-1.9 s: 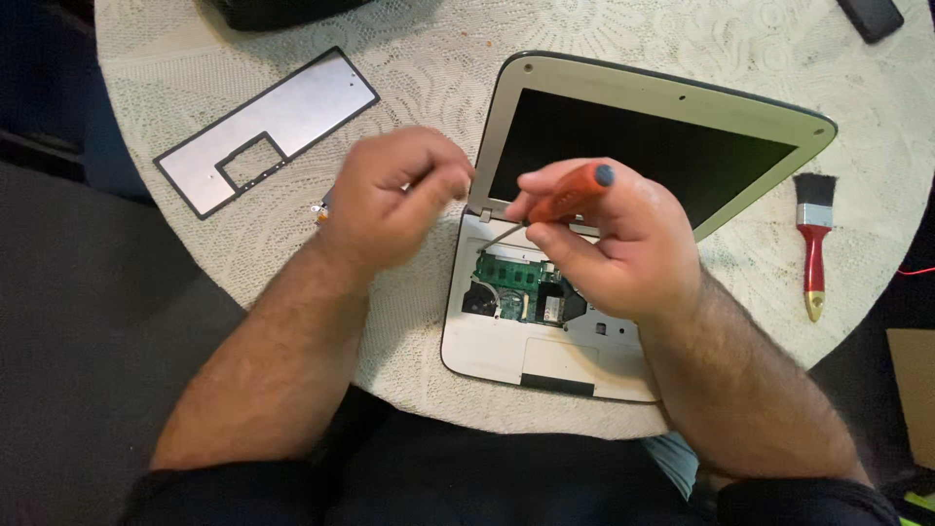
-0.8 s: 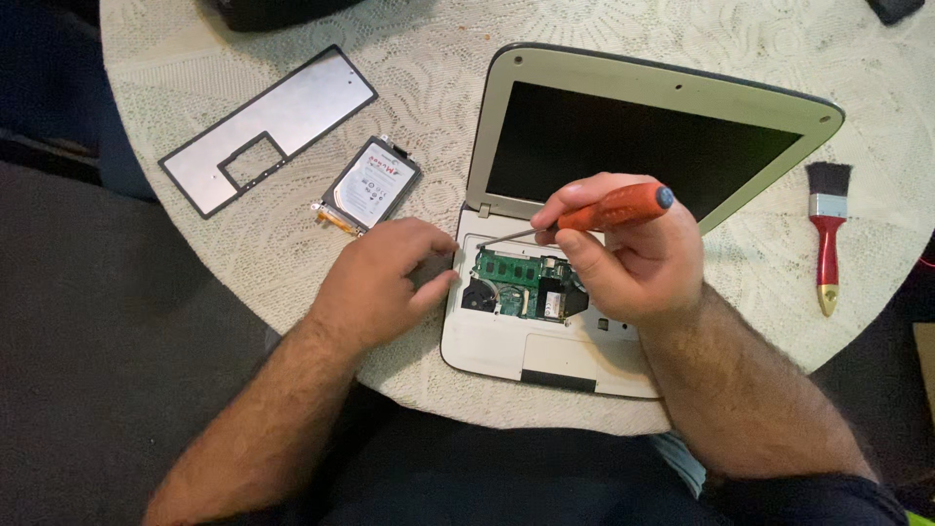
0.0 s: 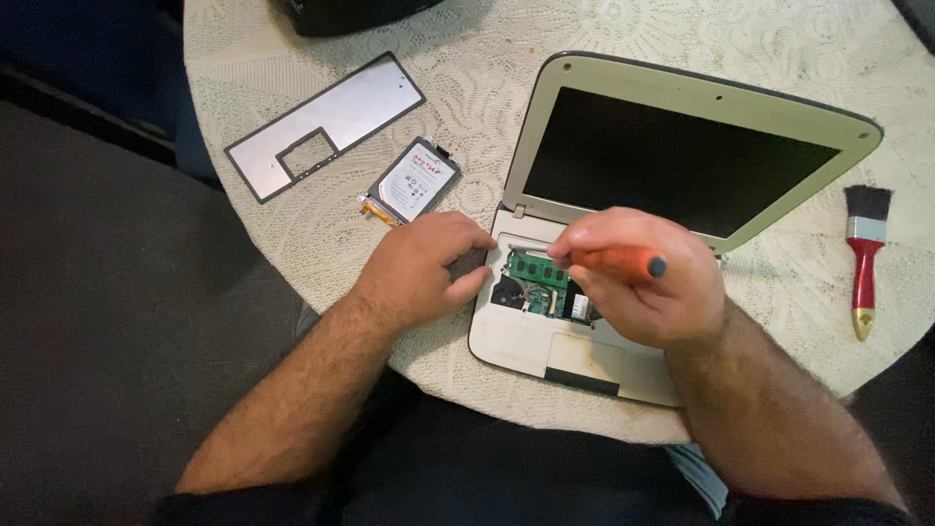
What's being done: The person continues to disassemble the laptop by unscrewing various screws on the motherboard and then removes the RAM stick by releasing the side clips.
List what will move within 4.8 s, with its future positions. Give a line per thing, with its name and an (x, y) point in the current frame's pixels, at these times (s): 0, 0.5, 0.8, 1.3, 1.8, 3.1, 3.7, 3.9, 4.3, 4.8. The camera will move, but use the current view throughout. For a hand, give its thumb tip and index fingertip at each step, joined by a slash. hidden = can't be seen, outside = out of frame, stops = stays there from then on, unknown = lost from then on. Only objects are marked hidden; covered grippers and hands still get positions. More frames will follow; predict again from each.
orange-handled screwdriver: (596, 259) (561, 172) (559, 182) (567, 204) (570, 189) (572, 199) (568, 204) (565, 199) (555, 193) (574, 196)
left hand: (488, 270)/(493, 246) (537, 221)/(538, 225) (543, 229)/(530, 223) (537, 232)/(532, 230) (548, 233)/(546, 237) (507, 207)/(498, 178) (530, 120)/(526, 148) (478, 161)/(490, 148) (530, 227)/(555, 214) (554, 220)/(536, 225)
right hand: (575, 272)/(572, 237) (548, 204)/(540, 165) (528, 216)/(540, 199) (525, 239)/(539, 197) (578, 208)/(546, 212) (532, 226)/(536, 220) (533, 228)/(528, 211) (534, 222)/(542, 211) (542, 215)/(525, 225) (539, 228)/(551, 211)

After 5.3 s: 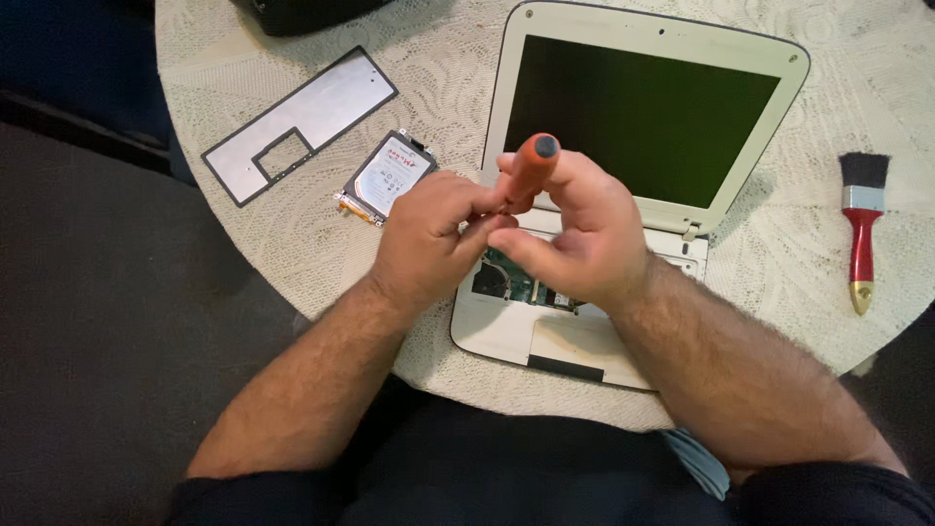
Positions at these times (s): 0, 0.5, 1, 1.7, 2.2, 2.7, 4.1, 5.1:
orange-handled screwdriver: (523, 180) (524, 177) (525, 186) (521, 188) (550, 186) (554, 185) (554, 193) (560, 191)
left hand: (511, 211)/(502, 208) (507, 215)/(511, 202) (521, 219)/(523, 212) (519, 222)/(512, 210) (515, 222)/(502, 212) (470, 188)/(479, 177) (451, 209)/(465, 198) (469, 277)/(464, 264)
right hand: (488, 232)/(504, 172) (519, 197)/(513, 150) (500, 209)/(512, 174) (500, 208)/(501, 192) (511, 209)/(513, 167) (510, 206)/(512, 166) (514, 209)/(514, 177) (508, 208)/(523, 208)

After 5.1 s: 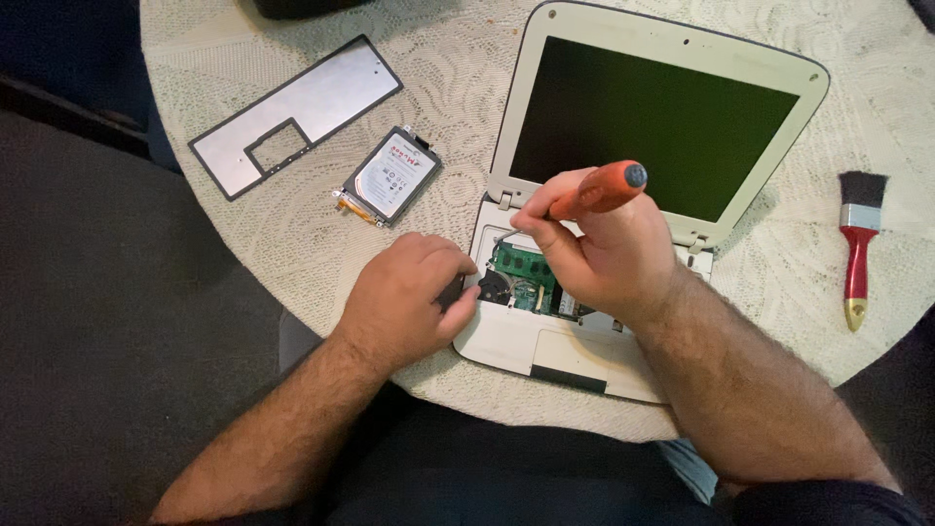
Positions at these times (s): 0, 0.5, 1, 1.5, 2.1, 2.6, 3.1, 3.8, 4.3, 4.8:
orange-handled screwdriver: (579, 202) (576, 205) (578, 204) (573, 209) (574, 209) (569, 214) (584, 190) (569, 197) (574, 189) (564, 216)
left hand: (475, 284)/(471, 270) (475, 286)/(470, 272) (475, 285)/(470, 273) (476, 283)/(470, 271) (474, 285)/(470, 270) (474, 285)/(469, 272) (476, 285)/(472, 269) (476, 286)/(472, 268) (519, 239)/(540, 214) (529, 232)/(518, 227)
right hand: (523, 216)/(539, 217) (522, 217)/(537, 226) (524, 215)/(535, 224) (521, 222)/(532, 222) (520, 220)/(531, 219) (522, 226)/(525, 203) (530, 214)/(537, 169) (531, 222)/(545, 174) (535, 220)/(542, 183) (526, 234)/(541, 210)

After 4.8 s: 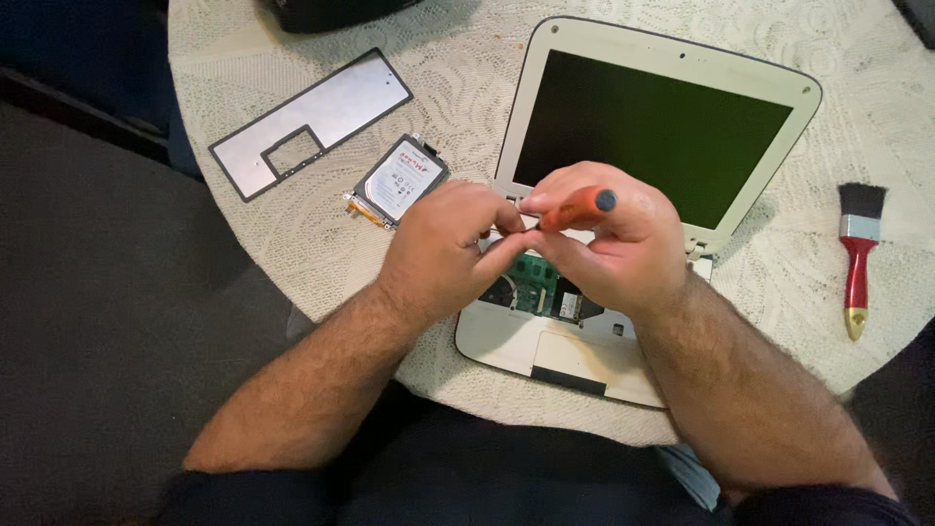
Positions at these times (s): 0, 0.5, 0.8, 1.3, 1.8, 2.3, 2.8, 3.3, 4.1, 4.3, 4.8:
orange-handled screwdriver: (561, 216) (557, 212) (561, 223) (558, 214) (556, 211) (551, 229) (557, 227) (645, 198) (780, 200) (633, 266) (605, 291)
left hand: (528, 233)/(518, 228) (529, 233)/(538, 230) (539, 237)/(528, 229) (533, 231)/(525, 230) (532, 232)/(542, 230) (534, 240)/(514, 234) (530, 239)/(513, 237) (485, 190)/(481, 186) (490, 240)/(496, 227) (492, 246)/(500, 221) (476, 242)/(500, 212)
right hand: (524, 233)/(538, 210) (529, 225)/(537, 210) (519, 238)/(532, 219) (531, 228)/(523, 207) (533, 226)/(539, 216) (527, 234)/(535, 201) (530, 246)/(527, 211) (581, 216)/(590, 193) (737, 210)/(724, 219) (650, 248)/(623, 263) (630, 294)/(596, 289)

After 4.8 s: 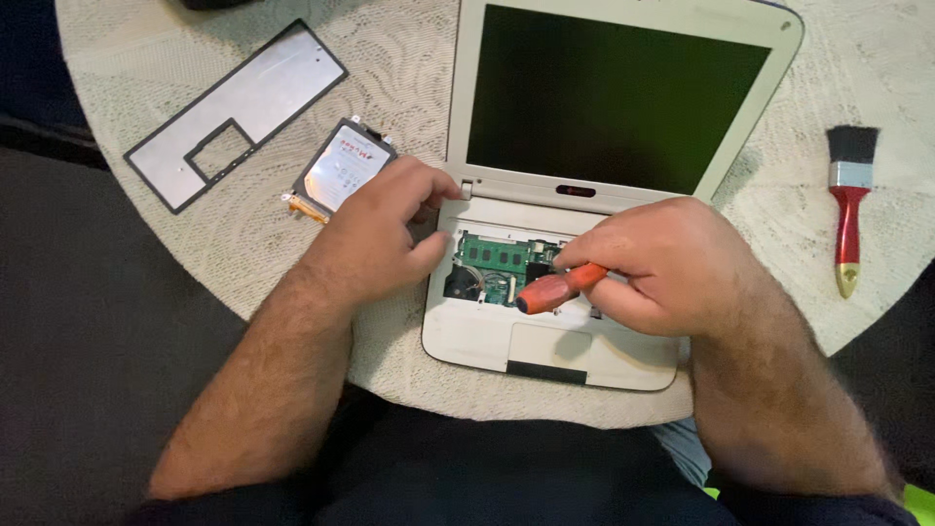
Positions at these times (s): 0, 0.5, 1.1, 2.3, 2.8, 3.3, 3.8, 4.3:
orange-handled screwdriver: (576, 281) (541, 292) (550, 286) (550, 283) (527, 308) (545, 309) (547, 299) (548, 301)
green RAM stick: (495, 254) (495, 254) (495, 254) (502, 256) (495, 272) (436, 241) (276, 101) (273, 80)
left hand: (434, 237)/(456, 201) (460, 250)/(458, 201) (447, 246)/(449, 222) (468, 255)/(464, 260) (487, 297)/(468, 286) (411, 257)/(407, 252) (268, 117)/(275, 88) (230, 85)/(279, 56)
right hand: (603, 281)/(566, 279) (565, 291)/(522, 271) (572, 287)/(560, 293) (572, 282)/(587, 289) (522, 297)/(557, 281) (528, 281)/(543, 270) (533, 277)/(552, 276) (537, 279)/(551, 279)

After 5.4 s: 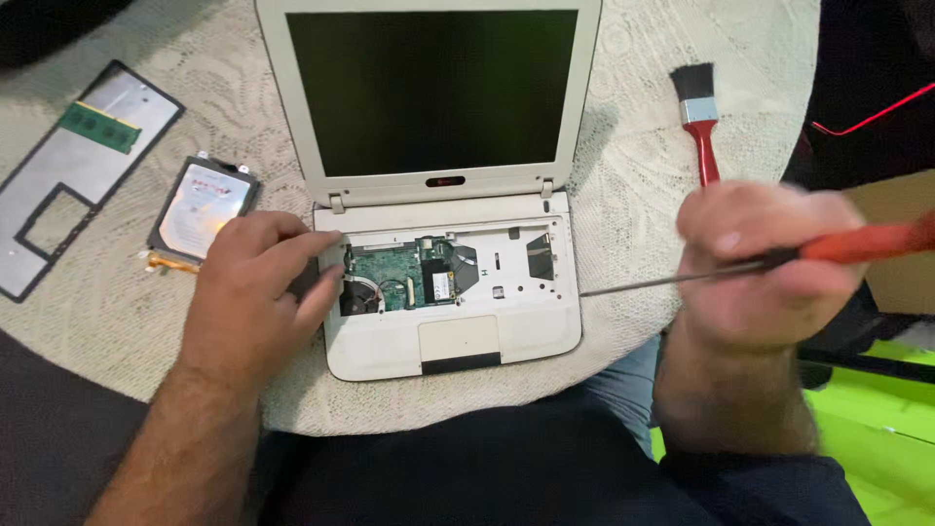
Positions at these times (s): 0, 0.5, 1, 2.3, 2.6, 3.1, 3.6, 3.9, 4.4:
orange-handled screwdriver: (804, 253) (701, 287) (767, 274) (667, 177) (761, 245) (764, 308) (710, 306) stops
left hand: (332, 270)/(334, 232) (333, 267)/(333, 244) (328, 266)/(328, 242) (333, 274)/(303, 185) (333, 277)/(316, 196) (332, 278)/(323, 205) (333, 279)/(328, 211) stops
right hand: (820, 284)/(738, 243) (656, 303)/(629, 284) (722, 282)/(702, 239) (647, 185)/(633, 137) (788, 289)/(767, 248) (723, 322)/(699, 301) (665, 314)/(650, 304) (661, 312)/(646, 303) (655, 311)/(644, 307)

